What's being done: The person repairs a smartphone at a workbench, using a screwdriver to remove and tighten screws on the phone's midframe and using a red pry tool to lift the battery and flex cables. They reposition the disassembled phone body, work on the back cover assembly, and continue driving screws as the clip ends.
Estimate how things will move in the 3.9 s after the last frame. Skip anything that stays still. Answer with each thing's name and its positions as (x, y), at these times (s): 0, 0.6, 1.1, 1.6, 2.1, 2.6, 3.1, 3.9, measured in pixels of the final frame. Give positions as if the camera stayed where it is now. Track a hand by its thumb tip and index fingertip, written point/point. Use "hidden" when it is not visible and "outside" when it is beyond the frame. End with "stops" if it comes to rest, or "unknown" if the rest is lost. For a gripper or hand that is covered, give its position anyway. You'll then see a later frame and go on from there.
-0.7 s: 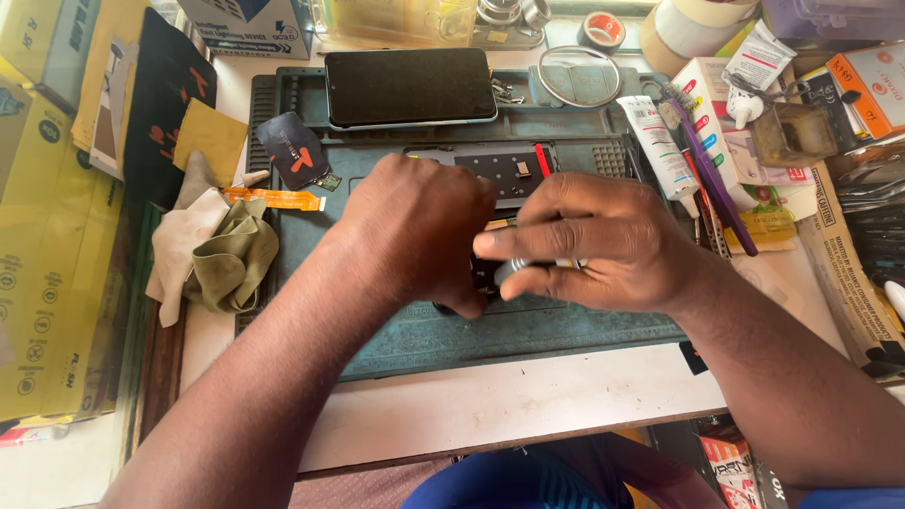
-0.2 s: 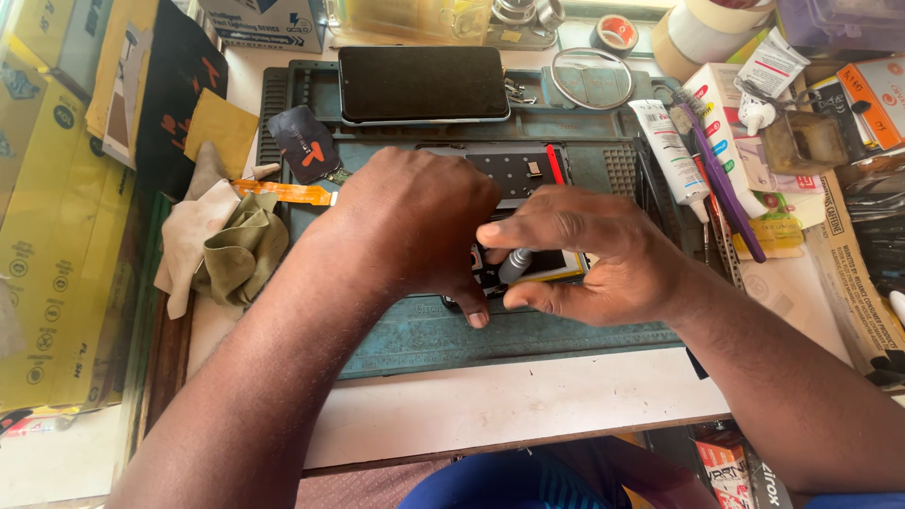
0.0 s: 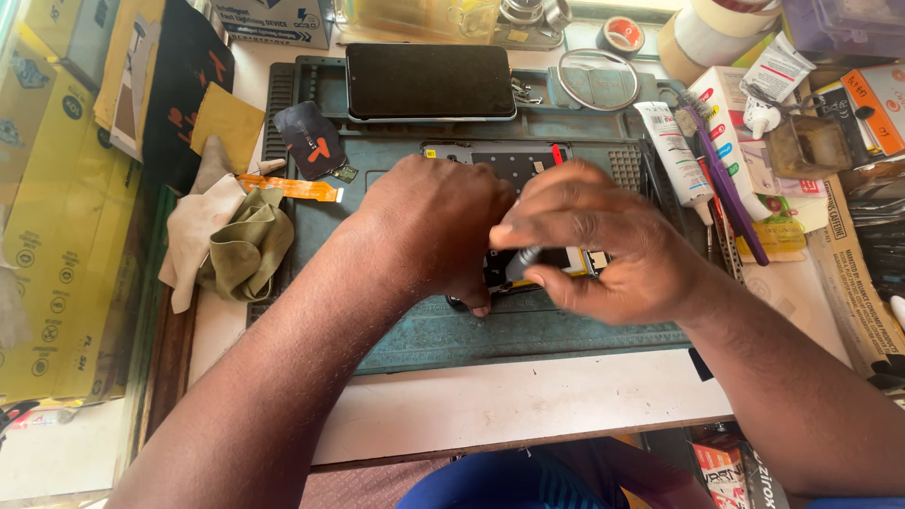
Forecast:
gray metal precision screwdriver: (525, 257) (526, 275) (524, 261) (528, 257) (522, 254) (537, 241) (518, 254) (497, 278)
left hand: (477, 321)/(490, 239) (447, 255)/(448, 190) (437, 235)/(419, 181) (433, 234)/(417, 180) (438, 238)/(417, 186) (437, 239)/(419, 184) (422, 239)/(414, 200) (420, 245)/(408, 203)
right hand: (527, 283)/(505, 242) (537, 272)/(489, 261) (541, 260)/(487, 232) (549, 252)/(496, 232) (522, 280)/(498, 228) (544, 263)/(522, 188) (518, 276)/(494, 210) (497, 303)/(476, 247)

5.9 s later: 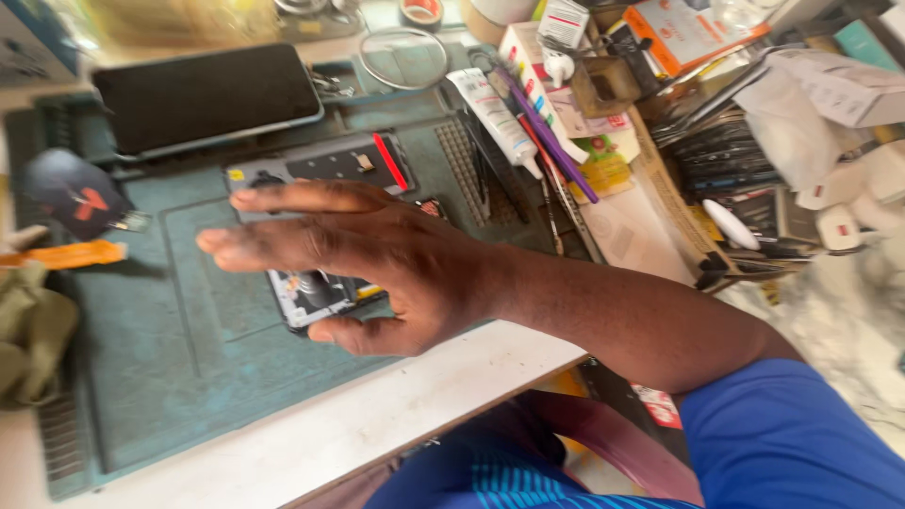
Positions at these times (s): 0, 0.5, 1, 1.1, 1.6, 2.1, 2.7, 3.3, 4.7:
gray metal precision screwdriver: (308, 280) (313, 278) (293, 274) (291, 283) (282, 291) (286, 291) (282, 287) (287, 291) (298, 227)
right hand: (327, 326)/(248, 252) (301, 348)/(243, 252) (288, 333)/(230, 258) (282, 327)/(222, 257) (305, 282)/(225, 288) (322, 270)/(238, 281) (309, 313)/(240, 279) (321, 260)/(231, 280) (316, 250)/(265, 130)

